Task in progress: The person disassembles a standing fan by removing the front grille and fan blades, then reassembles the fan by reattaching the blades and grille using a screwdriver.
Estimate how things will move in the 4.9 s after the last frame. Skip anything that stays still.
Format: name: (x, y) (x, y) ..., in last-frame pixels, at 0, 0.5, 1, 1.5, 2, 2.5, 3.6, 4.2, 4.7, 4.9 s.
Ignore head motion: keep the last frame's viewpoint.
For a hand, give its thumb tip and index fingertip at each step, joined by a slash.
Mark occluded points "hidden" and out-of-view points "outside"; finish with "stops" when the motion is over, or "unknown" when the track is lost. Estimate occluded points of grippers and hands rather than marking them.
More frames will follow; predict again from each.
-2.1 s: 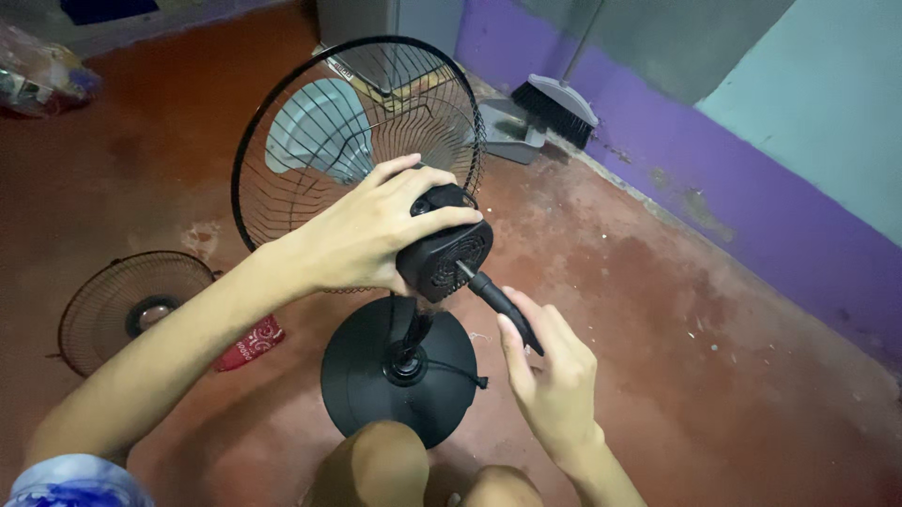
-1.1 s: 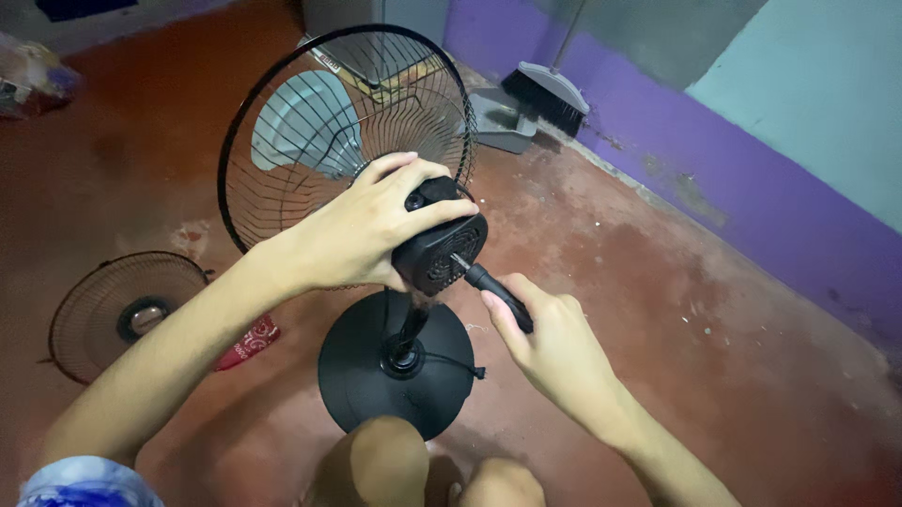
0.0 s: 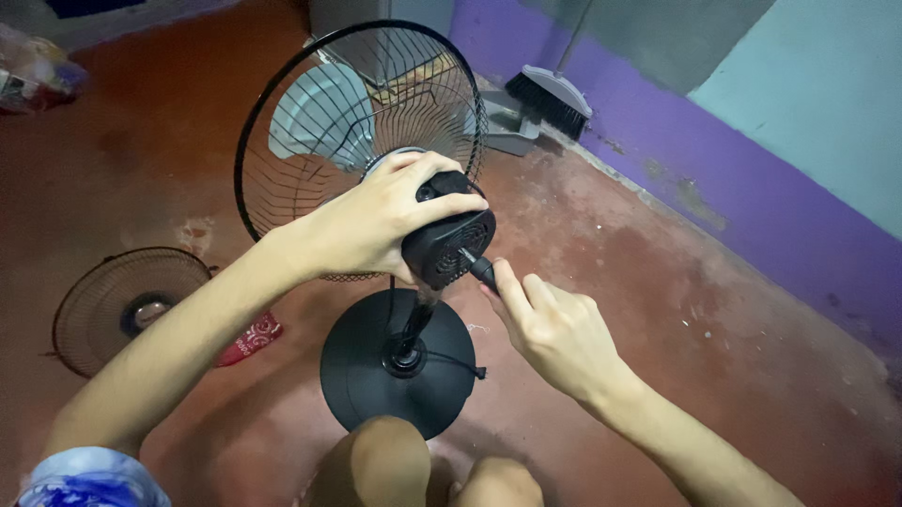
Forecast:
black standing fan: (420, 237) (420, 239) (409, 241) (413, 242) (416, 243) (417, 241) (420, 240) (429, 221) stops
black-handled screwdriver: (488, 275) (489, 284) (449, 309) (455, 295) (473, 293) (474, 298) (481, 316) (473, 392) (467, 401) (477, 408)
left hand: (425, 288)/(484, 205) (409, 294)/(468, 143) (457, 213)/(476, 179) (470, 217)/(458, 183) (472, 213)/(460, 185) (470, 211)/(459, 185) (466, 206)/(462, 173) (441, 312)/(420, 282) (451, 296)/(417, 255) (441, 289)/(425, 257)
right hand: (491, 297)/(501, 262) (507, 290)/(495, 289) (512, 277)/(489, 297) (503, 283)/(486, 304) (500, 285)/(486, 306) (495, 280)/(486, 301) (508, 263)/(493, 295) (461, 394)/(468, 387) (467, 394)/(468, 381) (479, 330)/(476, 325)

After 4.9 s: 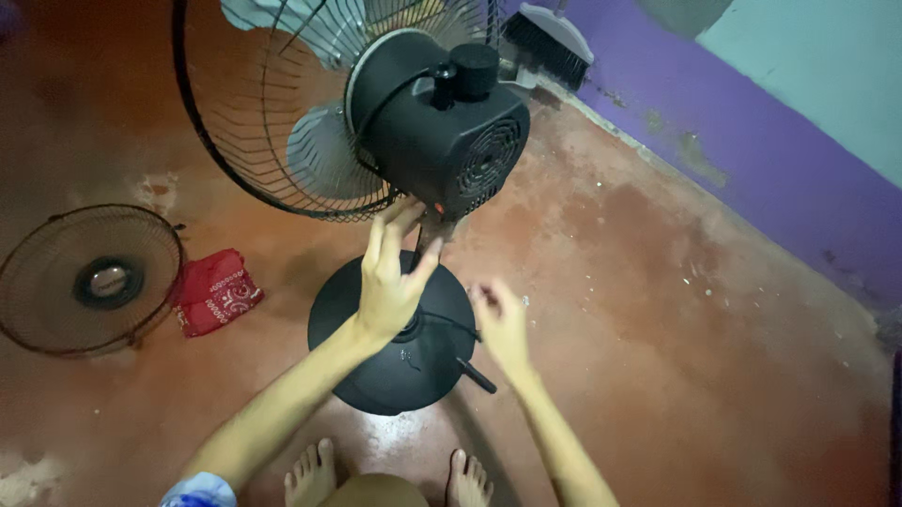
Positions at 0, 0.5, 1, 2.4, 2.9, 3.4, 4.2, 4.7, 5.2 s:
left hand: (436, 242)/(417, 206) (424, 238)/(414, 214) (435, 262)/(414, 216) (435, 227)/(423, 217) (419, 238)/(419, 221) (424, 231)/(414, 214) (414, 231)/(411, 223) (417, 234)/(415, 212) (387, 260)/(378, 251)
right hand: (474, 291)/(470, 286) (467, 239)/(464, 240) (476, 239)/(469, 244) (466, 249)/(464, 243) (468, 245)/(462, 250) (477, 241)/(469, 240) (476, 242)/(474, 250) (425, 260)/(444, 234) (420, 211)/(423, 222)

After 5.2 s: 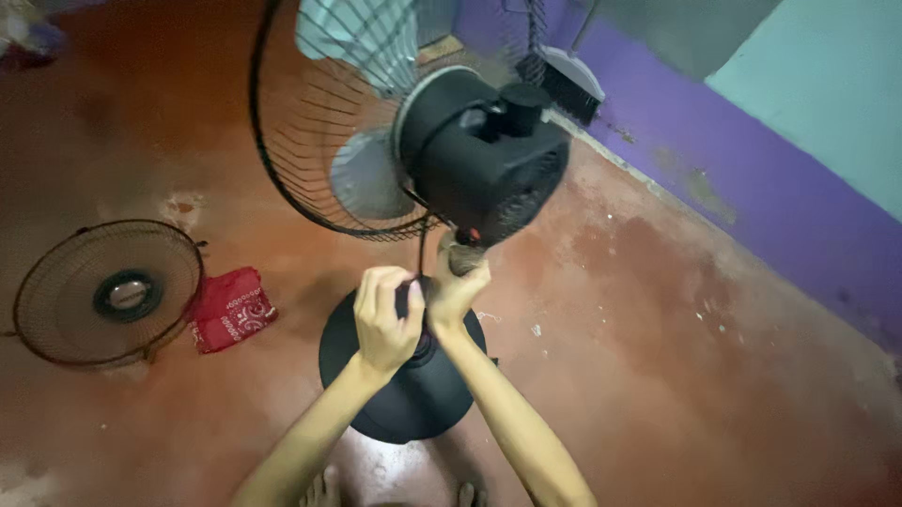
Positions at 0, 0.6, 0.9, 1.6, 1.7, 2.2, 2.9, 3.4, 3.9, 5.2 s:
black standing fan: (458, 183) (486, 166) (471, 172) (457, 175) (457, 176) (440, 180) (443, 188) (441, 180) (440, 184) (451, 182)
black power cord with plug: (421, 253) hidden hidden (455, 256) (458, 263) (471, 267) (475, 233) stops
left hand: (415, 284)/(407, 276) (353, 240)/(358, 234) (411, 193)/(430, 205) (460, 265)/(458, 250) (465, 266)/(466, 251) (471, 246)/(453, 228) (459, 238)/(460, 221) (454, 235)/(456, 218) (452, 225)/(467, 222) (451, 229)/(470, 218)
right hand: (445, 238)/(447, 249) (490, 217)/(474, 213) (480, 231)/(465, 228) (453, 282)/(458, 269) (468, 287)/(461, 292) (486, 304)/(482, 309) (475, 232)/(494, 206) (475, 227)/(509, 187) (473, 231)/(506, 192) (512, 208)/(500, 214)

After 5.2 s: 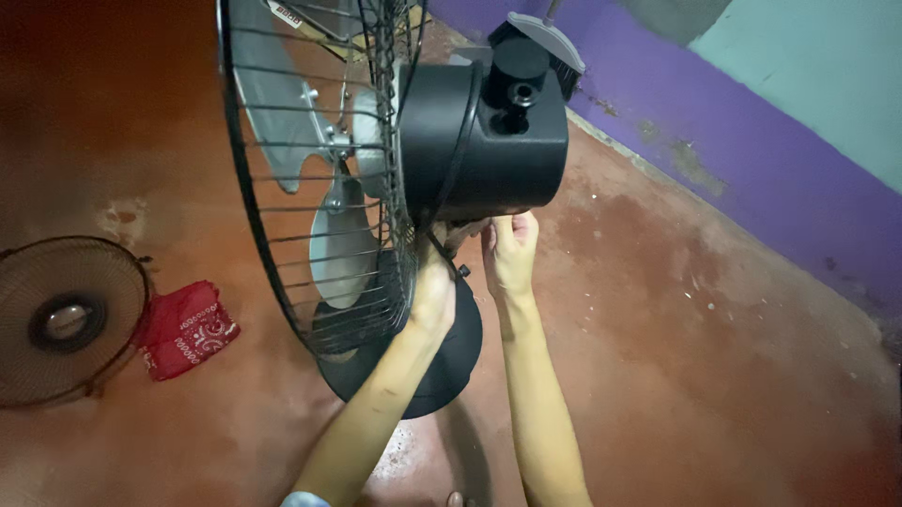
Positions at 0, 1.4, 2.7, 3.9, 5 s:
black standing fan: (430, 176) (407, 181) stops
black power cord with plug: (445, 259) (418, 298) (533, 245) (344, 331) (546, 293)
left hand: (432, 230)/(453, 216) (372, 315)/(375, 296) (363, 457)/(452, 471) (379, 285)/(387, 275) (378, 274)/(377, 260)
right hand: (498, 205)/(486, 212) (413, 350)/(406, 341) (519, 292)/(473, 295) (410, 354)/(404, 334) (501, 260)/(505, 236)

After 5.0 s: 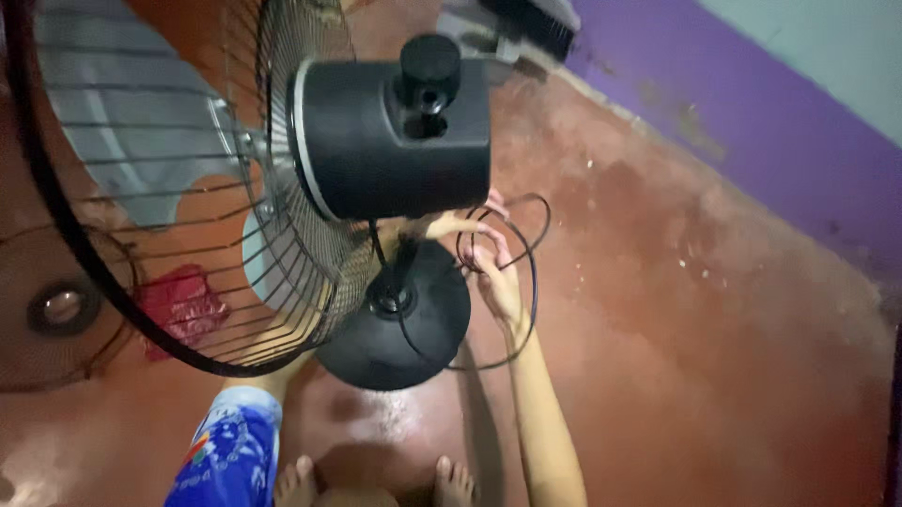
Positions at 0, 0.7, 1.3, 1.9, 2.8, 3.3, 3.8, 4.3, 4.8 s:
black standing fan: (359, 176) (359, 176) (359, 176) (365, 169) (375, 197) (374, 196) (397, 197) (373, 190) (378, 192)
black power cord with plug: (527, 289) (414, 382) (364, 455) (331, 471) stops
left hand: (356, 272)/(356, 257) (366, 354)/(399, 333) (449, 352)/(449, 299) (438, 324)/(422, 286) (389, 258)/(391, 254) (425, 293)/(385, 248) (408, 290)/(391, 246) (376, 295)/(373, 293) (381, 300)/(380, 294)
right hand: (479, 257)/(483, 231) (386, 436)/(394, 383) (469, 308)/(455, 285) (379, 262)/(386, 234) (384, 271)/(383, 276) (386, 277)/(384, 274) (382, 278)/(380, 273) (373, 270)/(360, 280) (363, 278)/(357, 284)

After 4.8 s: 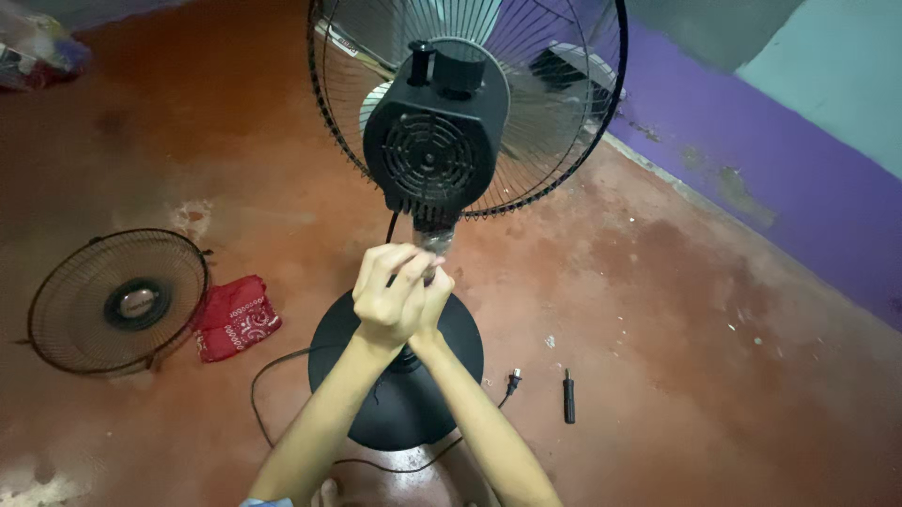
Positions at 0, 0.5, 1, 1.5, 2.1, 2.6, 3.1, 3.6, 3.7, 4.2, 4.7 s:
black standing fan: (434, 176) (442, 184) (444, 180) (461, 182) (451, 183) (481, 185) (486, 189) (484, 188) (482, 187) (455, 183) (450, 193)
left hand: (428, 265)/(430, 253) (440, 274)/(428, 266) (414, 266)/(418, 260) (407, 257)/(407, 246) (404, 265)/(412, 253) (455, 273)/(438, 250) (443, 293)/(427, 264) (447, 249)/(451, 230) (442, 248)/(449, 232) (443, 253)/(443, 235) (449, 249)/(439, 240)
right hand: (407, 266)/(402, 272) (423, 275)/(420, 278) (406, 264)/(408, 276) (411, 269)/(413, 277) (404, 269)/(406, 274) (457, 270)/(458, 255) (455, 277)/(450, 261) (441, 278)/(448, 276) (443, 272)/(449, 266) (459, 258)/(494, 226) (458, 256)/(478, 241)

